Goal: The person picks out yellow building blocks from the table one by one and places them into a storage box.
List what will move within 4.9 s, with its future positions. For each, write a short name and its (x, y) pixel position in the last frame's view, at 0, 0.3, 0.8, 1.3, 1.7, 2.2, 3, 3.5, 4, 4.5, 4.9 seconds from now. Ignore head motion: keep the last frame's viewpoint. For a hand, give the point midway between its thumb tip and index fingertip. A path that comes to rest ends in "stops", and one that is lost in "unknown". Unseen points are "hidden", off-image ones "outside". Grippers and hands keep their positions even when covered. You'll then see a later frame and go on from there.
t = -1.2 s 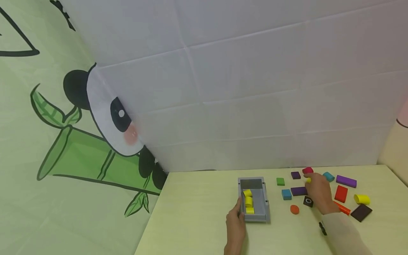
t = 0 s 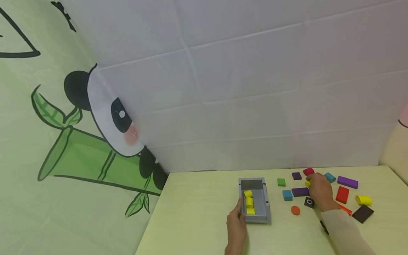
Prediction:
short yellow cylinder block: (308, 183) (307, 184) (298, 178) (283, 177) (276, 179) (269, 180) (257, 185) (255, 188) (253, 189) hidden hidden
right hand: (303, 182) (302, 182) (292, 177) (276, 176) (270, 178) (263, 179) (250, 184) (248, 186) (249, 186) (247, 188) (246, 189)

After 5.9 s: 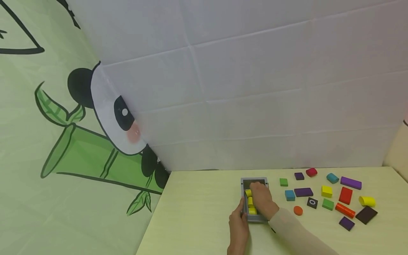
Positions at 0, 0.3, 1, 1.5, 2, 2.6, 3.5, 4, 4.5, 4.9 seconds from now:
right hand: (247, 192) (247, 191) (254, 183) (269, 178) (283, 178) (303, 181) (320, 187) stops

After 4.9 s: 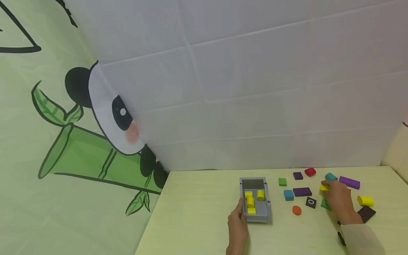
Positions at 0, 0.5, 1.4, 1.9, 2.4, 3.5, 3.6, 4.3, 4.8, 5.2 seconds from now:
yellow cube block: (324, 188) (317, 183) (283, 181) (272, 183) (262, 185) (257, 193) (256, 194) (255, 198) (253, 201) hidden
right hand: (316, 187) (307, 182) (274, 180) (263, 182) (255, 185) (247, 193) (247, 194) (249, 196) (247, 198) (247, 199)

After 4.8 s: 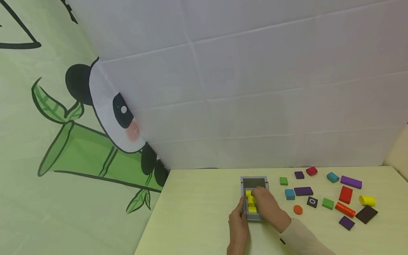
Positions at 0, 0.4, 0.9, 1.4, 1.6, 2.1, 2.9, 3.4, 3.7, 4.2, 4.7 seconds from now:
right hand: (248, 197) (247, 198) (247, 199) (247, 198) (247, 199) (247, 199) (254, 188) (272, 183) (281, 184) (299, 184) (323, 185)

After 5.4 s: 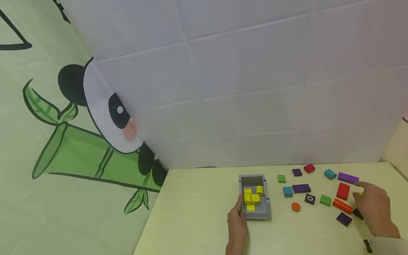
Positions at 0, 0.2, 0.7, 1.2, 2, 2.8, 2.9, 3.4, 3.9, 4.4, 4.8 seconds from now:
long yellow cylinder block: (360, 193) (360, 193) (361, 195) (361, 194) (353, 182) (314, 181) (307, 181) (285, 183) (267, 185) (256, 189) (252, 196)
right hand: (349, 189) (354, 190) (354, 197) (355, 196) (343, 182) (304, 181) (297, 181) (277, 183) (260, 185) (248, 191) (245, 197)

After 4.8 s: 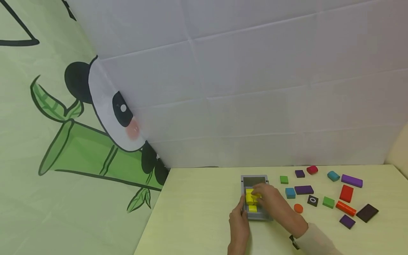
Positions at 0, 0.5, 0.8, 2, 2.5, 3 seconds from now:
long yellow cylinder block: (256, 196) (254, 204) (256, 207) hidden hidden hidden

